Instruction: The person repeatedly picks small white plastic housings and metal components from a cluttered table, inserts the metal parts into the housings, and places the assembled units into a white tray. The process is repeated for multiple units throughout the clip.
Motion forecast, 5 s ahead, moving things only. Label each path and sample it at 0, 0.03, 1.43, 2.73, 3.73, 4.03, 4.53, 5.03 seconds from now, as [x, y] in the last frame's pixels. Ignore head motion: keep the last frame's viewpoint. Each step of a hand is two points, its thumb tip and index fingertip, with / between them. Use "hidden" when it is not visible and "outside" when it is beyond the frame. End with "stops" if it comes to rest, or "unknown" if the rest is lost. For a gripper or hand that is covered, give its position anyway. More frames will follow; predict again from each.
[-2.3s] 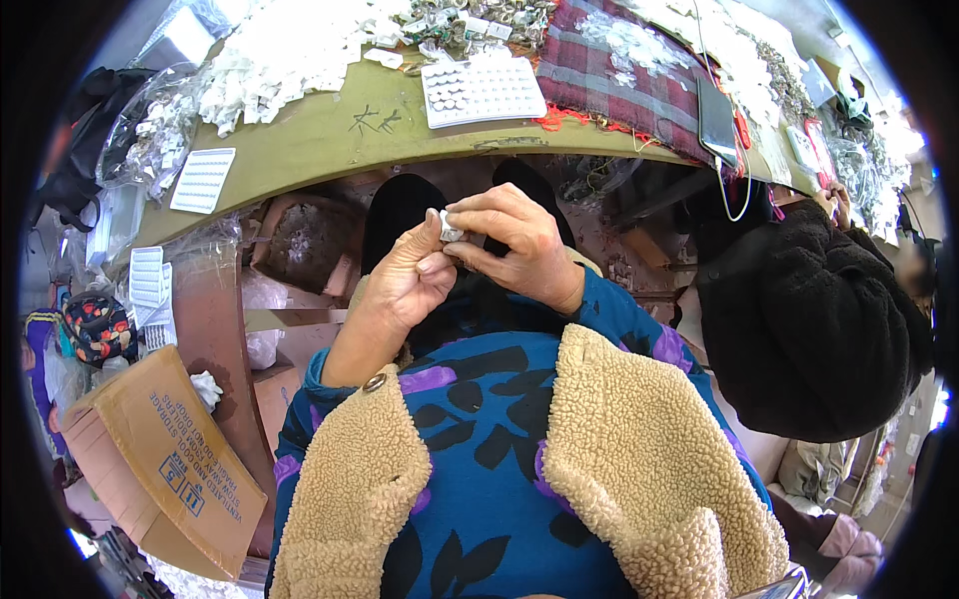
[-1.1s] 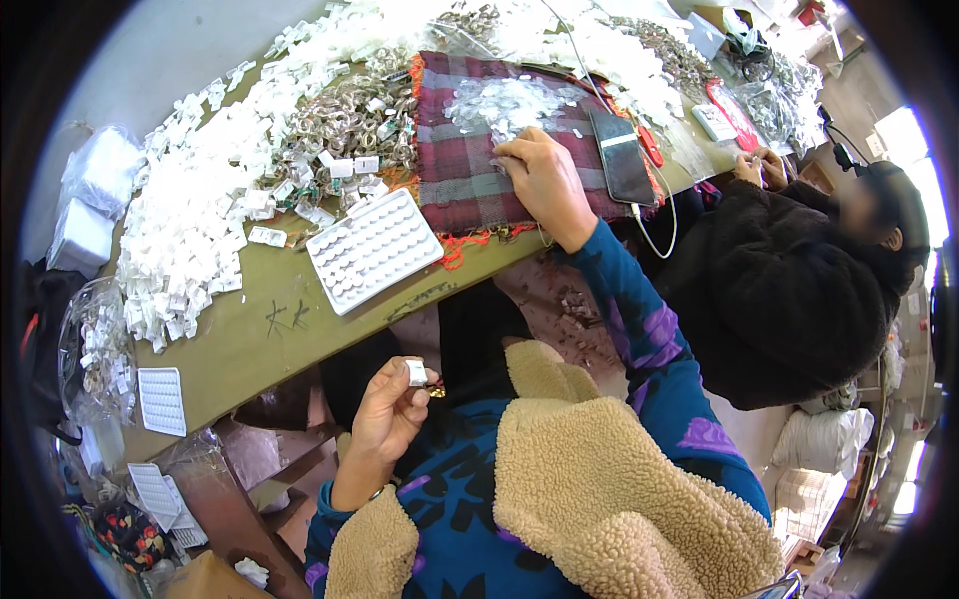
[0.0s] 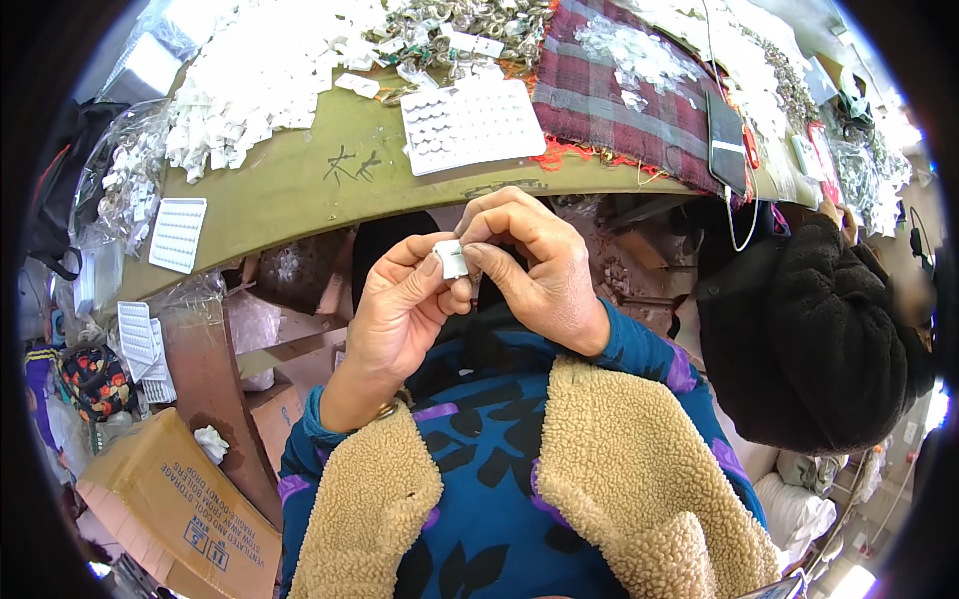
white plastic battery housing: hidden hidden hidden [353, 209] [407, 269] [436, 289] [459, 287] [385, 225]
wire coil with green circuit board: hidden hidden hidden [384, 9] [449, 257] [449, 257] [466, 254] [486, 224]
small white plastic piece: hidden hidden hidden hidden [390, 285] [409, 304] [434, 301] [365, 250]
left hand: [423, 252]/[453, 236] [423, 252]/[452, 236] [314, 175]/[334, 168] [340, 213]/[367, 202] [394, 280]/[431, 263] [440, 307]/[449, 274] [473, 307]/[479, 284] [401, 239]/[408, 222]
right hand: [473, 250]/[471, 245] [473, 251]/[471, 244] [378, 94]/[378, 94] [377, 16]/[385, 15] [498, 308]/[477, 292] [470, 268]/[464, 263] [480, 255]/[475, 246] [501, 221]/[495, 215]

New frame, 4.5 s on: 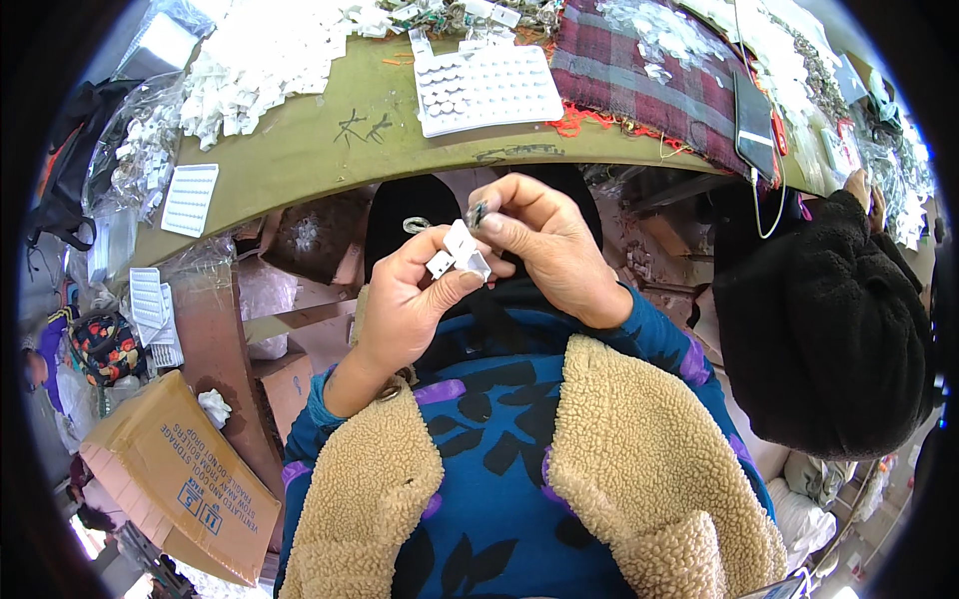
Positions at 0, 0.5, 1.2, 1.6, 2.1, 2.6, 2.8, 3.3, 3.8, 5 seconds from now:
white plastic battery housing: [466, 252] [391, 185] [425, 209] [434, 217] [409, 220] [422, 243] [414, 242] [433, 197] [428, 156] [434, 182]
wire coil with green circuit board: [475, 217] [496, 186] [464, 221] [450, 228] [447, 237] [455, 242] [459, 246] hidden hidden hidden
small white plastic piece: [439, 265] [371, 210] [399, 230] [400, 242] [385, 243] [391, 258] [390, 261] [405, 232] [394, 176] [401, 209]
left hand: [479, 273]/[488, 250] [407, 199]/[416, 183] [431, 228]/[438, 204] [423, 228]/[437, 220] [425, 229]/[426, 210] [445, 252]/[426, 236] [432, 248]/[427, 227] [436, 219]/[446, 212] [417, 165]/[440, 153] [419, 197]/[431, 185]
right hand: [489, 218]/[485, 210] [511, 183]/[506, 177] [477, 220]/[476, 221] [461, 239]/[458, 228] [463, 246]/[455, 232] [466, 249]/[473, 239] [461, 243]/[460, 248] [455, 220]/[444, 208] [492, 138]/[467, 107] [462, 197]/[439, 173]

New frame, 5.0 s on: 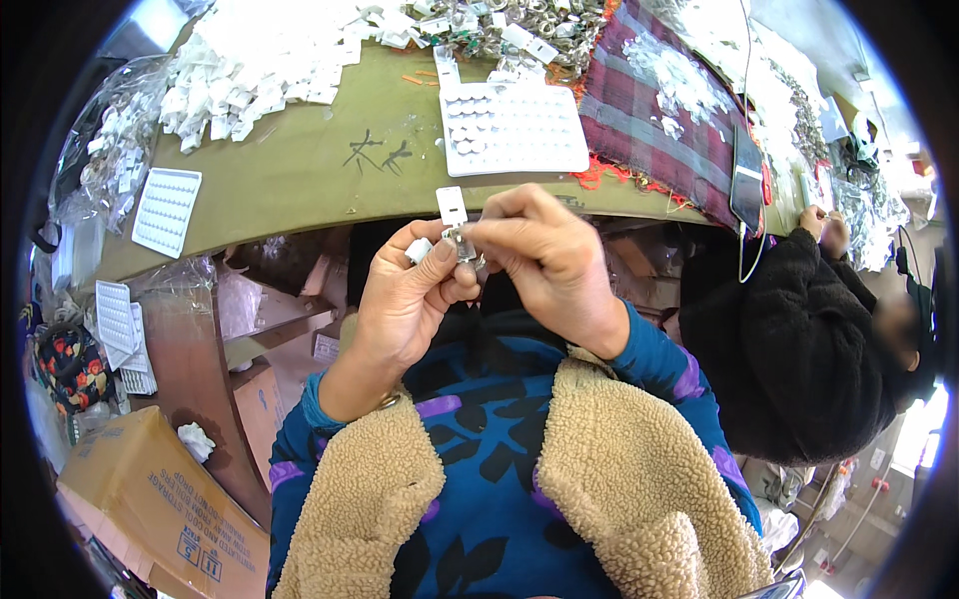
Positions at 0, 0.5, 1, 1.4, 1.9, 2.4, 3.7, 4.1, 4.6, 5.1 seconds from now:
white plastic battery housing: [456, 225] [439, 222] [440, 214] [461, 210] [444, 233] [442, 260] [472, 248] [479, 258] [475, 258] [460, 260]
wire coil with green circuit board: hidden [464, 256] [470, 234] [479, 251] [471, 267] [464, 282] hidden [505, 264] [496, 253] hidden
small white plastic piece: [418, 250] [401, 242] [402, 232] [423, 246] [413, 269] [409, 273] hidden [453, 251] [436, 257] [415, 263]
left hand: [439, 241]/[451, 227] [435, 234]/[445, 225] [436, 225]/[443, 219] [448, 236]/[466, 218] [436, 257]/[452, 248] [445, 272]/[448, 268] [448, 224]/[469, 232] [461, 240]/[479, 241] [450, 247]/[473, 235] [434, 252]/[459, 236]
right hand: [488, 246]/[471, 222] [492, 212]/[484, 168] [507, 158]/[498, 139] [478, 233]/[479, 219] [466, 286]/[437, 252] [466, 249]/[462, 233] [496, 273]/[506, 249] [653, 131]/[652, 120] [569, 207]/[572, 199] [482, 254]/[486, 246]

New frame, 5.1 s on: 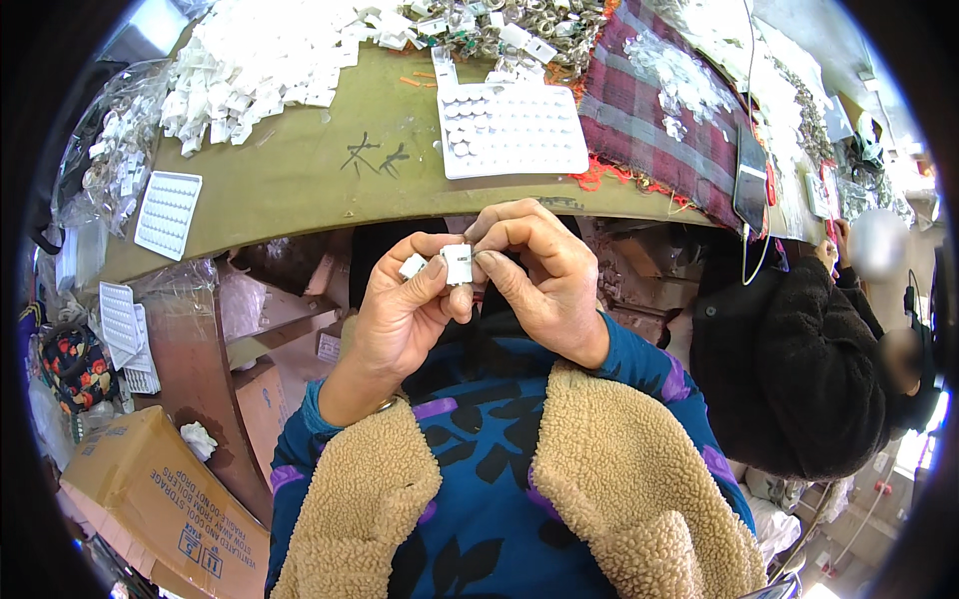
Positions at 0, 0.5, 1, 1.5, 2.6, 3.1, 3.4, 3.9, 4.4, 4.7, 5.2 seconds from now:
white plastic battery housing: [457, 264] [462, 266] [432, 249] hidden hidden hidden hidden hidden hidden hidden hidden
small white plastic piece: [412, 267] [416, 269] [390, 256] [357, 253] [257, 96] [212, 179] [237, 203] [253, 197] [282, 151] [275, 157] [252, 195]
white plastic battery housing: hidden hidden hidden hidden [295, 67] [227, 129] [251, 160] [265, 154] [299, 107] [297, 116] [275, 150]
wire coil with green circuit board: hidden hidden hidden hidden hidden hidden hidden [347, 107] [340, 68] [349, 87] [334, 130]
tangled bunch of wire coils: hidden hidden hidden hidden [346, 119] [337, 137] [346, 121] [381, 116] stops
left hand: [432, 255]/[456, 239] [446, 259]/[458, 245] [411, 239]/[432, 224] [373, 231]/[388, 238] [310, 50]/[310, 55] [232, 131]/[239, 111] [254, 163]/[262, 143] [271, 157]/[276, 140] [312, 109]/[319, 94] [296, 116]/[304, 114] [289, 155]/[288, 138]
right hand: [479, 257]/[483, 249] [483, 264]/[480, 255] [460, 223]/[456, 215] [448, 73]/[454, 71] [352, 25]/[355, 27] [355, 133]/[347, 127] [356, 115]/[344, 111] [357, 104]/[355, 93] [339, 62]/[334, 66] [345, 70]/[347, 70] [338, 133]/[334, 136]

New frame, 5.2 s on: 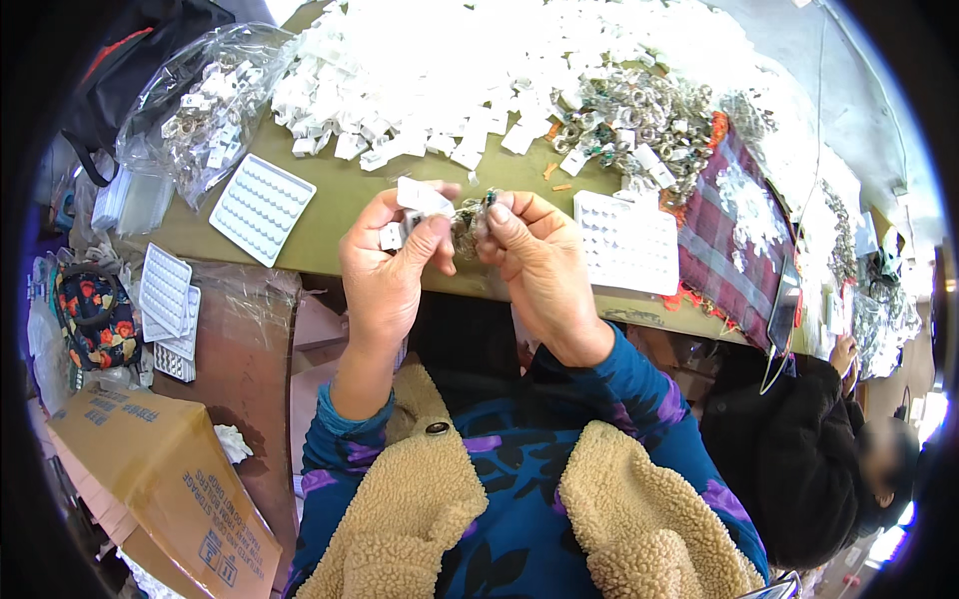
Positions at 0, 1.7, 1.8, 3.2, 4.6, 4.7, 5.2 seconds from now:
small white plastic piece: [390, 237] [404, 225] [402, 223] [399, 234] [447, 205] [451, 204] [469, 213]
white plastic battery housing: [426, 201] [437, 197] [435, 196] [430, 214] [485, 178] [491, 177] [508, 181]
wire coil with green circuit board: [489, 204] [459, 211] [457, 209] [470, 219] hidden hidden hidden
left hand: [443, 213]/[440, 193] [433, 208]/[438, 202] [431, 207]/[436, 201] [446, 219]/[434, 205] [471, 182]/[482, 181] [478, 180]/[487, 176] [494, 191]/[508, 184]
right hand: [495, 209]/[484, 208] [478, 218]/[473, 203] [477, 221]/[471, 205] [477, 225]/[483, 226] [649, 224]/[647, 214] [640, 219]/[632, 206] [621, 220]/[615, 203]

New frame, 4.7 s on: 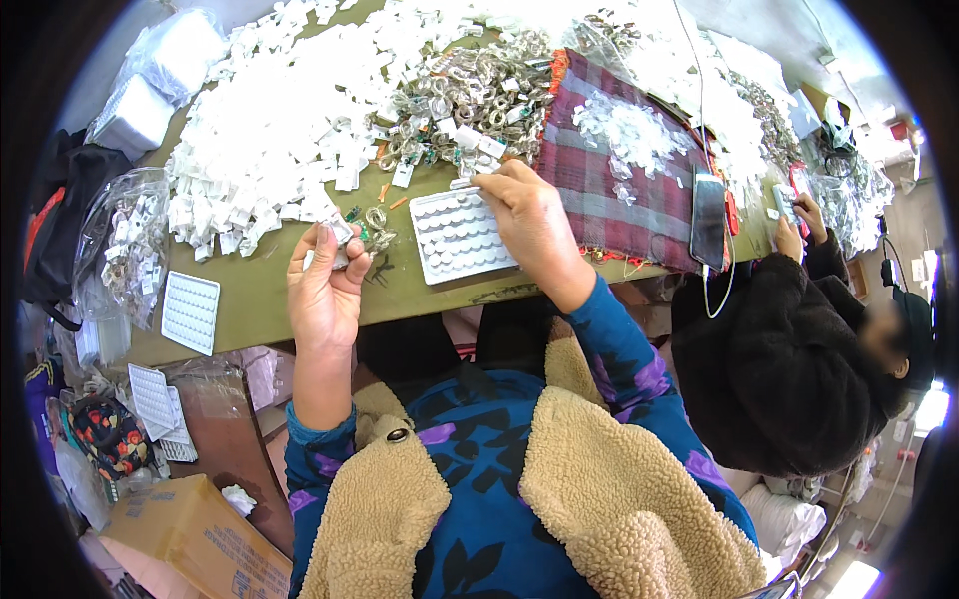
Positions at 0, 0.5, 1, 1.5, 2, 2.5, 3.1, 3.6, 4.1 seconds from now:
small white plastic piece: [309, 261] [323, 262] [334, 262] [326, 274] [314, 262] [317, 259] [326, 262] [319, 258] [305, 226]
white plastic battery housing: [333, 223] [346, 221] [364, 222] [357, 234] [344, 232] [344, 226] [356, 221] [341, 217] [339, 206]
wire coil with green circuit board: hidden hidden hidden hidden hidden hidden [376, 257] [366, 241] [356, 226]
left hand: [320, 233]/[331, 222] [334, 236]/[349, 222] [351, 241]/[359, 224] [341, 253]/[353, 239] [342, 241]/[351, 231] [344, 232]/[349, 227] [346, 241]/[356, 228] [339, 236]/[351, 227] [334, 210]/[344, 201]
right hand: [489, 197]/[477, 188] [470, 205]/[459, 192] [449, 214]/[441, 204] [381, 242]/[354, 210] [449, 220]/[448, 170] [447, 211]/[444, 187] [369, 233]/[355, 218] [364, 257]/[338, 230] [322, 192]/[339, 200]

